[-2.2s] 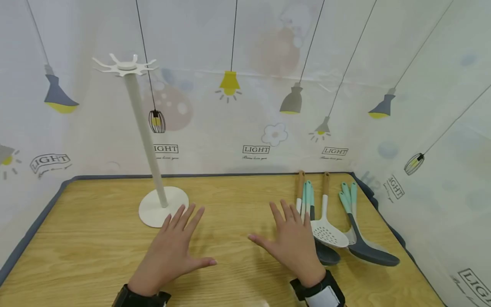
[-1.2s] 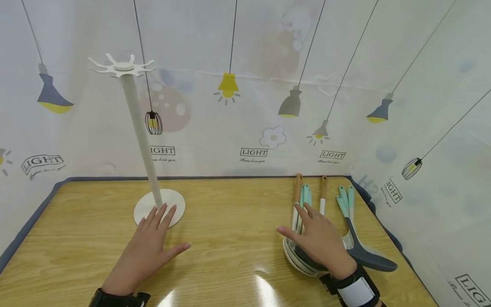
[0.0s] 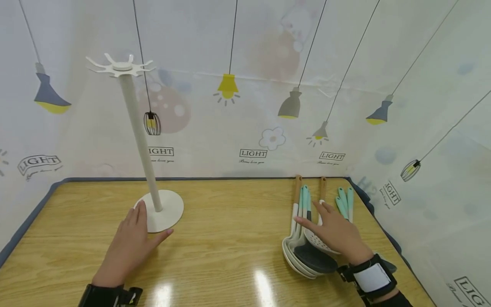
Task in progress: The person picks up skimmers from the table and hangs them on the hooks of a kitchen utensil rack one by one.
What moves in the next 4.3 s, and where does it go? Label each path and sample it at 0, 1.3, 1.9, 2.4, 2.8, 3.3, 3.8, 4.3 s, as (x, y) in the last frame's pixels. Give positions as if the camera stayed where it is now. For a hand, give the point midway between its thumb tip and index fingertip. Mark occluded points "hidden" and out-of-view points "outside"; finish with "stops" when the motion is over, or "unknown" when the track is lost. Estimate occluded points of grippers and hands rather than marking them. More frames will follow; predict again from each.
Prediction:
white utensil rack with hooks: (141, 145) (141, 145) (141, 144) (143, 145) (144, 145) (146, 147) (150, 150) (157, 153)
left hand: (162, 212) (165, 192) (160, 181) (162, 184) (163, 186) (165, 186) (171, 187) (176, 189)
right hand: (303, 206) (311, 199) (311, 202) (310, 207) (312, 207) stops

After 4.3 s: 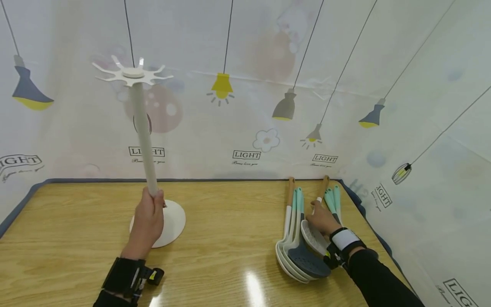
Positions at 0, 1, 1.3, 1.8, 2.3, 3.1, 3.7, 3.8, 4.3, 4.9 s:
white utensil rack with hooks: (147, 153) (161, 161) (163, 163) (168, 167) (171, 171) (177, 182) (182, 187) (182, 187) (188, 192) (188, 192)
white skimmer with wooden handle: (315, 213) (314, 211) (313, 210) (314, 209) (314, 208) (306, 199) (298, 197) (296, 198) (290, 199) (283, 202)
left hand: (166, 191) (178, 200) (180, 201) (183, 205) (186, 209) (190, 218) (194, 222) (194, 223) (200, 226) (200, 226)
right hand: (308, 207) (305, 205) (304, 203) (304, 203) (305, 202) (299, 193) (292, 193) (290, 194) (283, 199) (276, 207)

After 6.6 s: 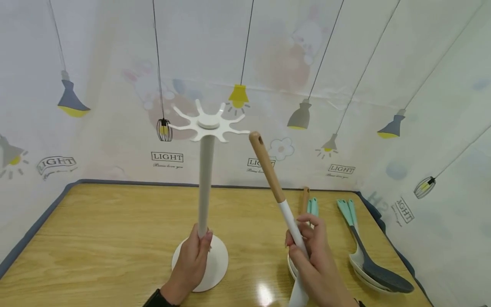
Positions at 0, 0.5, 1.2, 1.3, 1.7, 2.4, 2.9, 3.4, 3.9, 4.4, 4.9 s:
white skimmer with wooden handle: (291, 221) (301, 225) (293, 224) (290, 224) (280, 220) (269, 216) (260, 217) (252, 217) (242, 215) (236, 213) (235, 212)
right hand: (291, 226) (298, 217) (285, 224) (282, 223) (273, 219) (263, 216) (254, 217) (244, 217) (236, 213) (230, 215) (229, 218)

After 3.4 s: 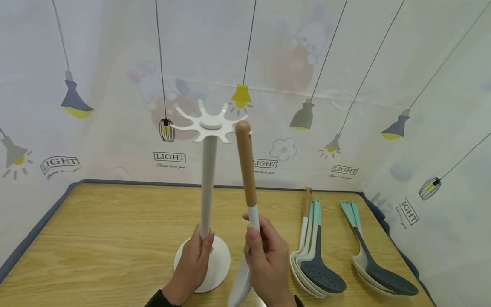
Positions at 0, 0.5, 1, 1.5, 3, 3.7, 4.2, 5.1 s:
white skimmer with wooden handle: (254, 217) (245, 216) (239, 213) (238, 212) (242, 200) stops
right hand: (246, 218) (238, 214) (232, 216) (232, 218) (326, 230) (356, 231) (361, 232) (359, 242)

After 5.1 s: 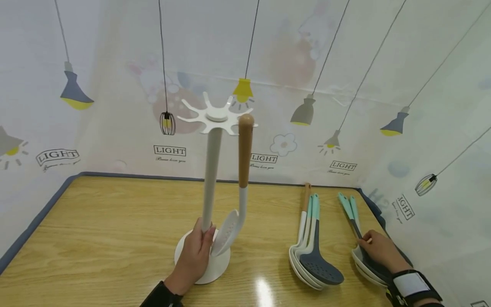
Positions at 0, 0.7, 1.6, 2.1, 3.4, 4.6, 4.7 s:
dark gray skimmer with mint handle: (359, 236) (364, 229) (359, 211) (351, 216) (311, 224) (266, 236) (262, 237)
right hand: (356, 236) (361, 227) (353, 211) (344, 221) (306, 235) (265, 251) (261, 251)

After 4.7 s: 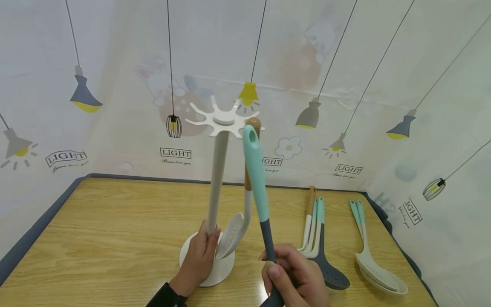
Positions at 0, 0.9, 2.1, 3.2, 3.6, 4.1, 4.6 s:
dark gray skimmer with mint handle: (268, 240) (253, 229) (239, 212) stops
right hand: (267, 254) (251, 246) (236, 232) (308, 241) (338, 239) (360, 233) (363, 239)

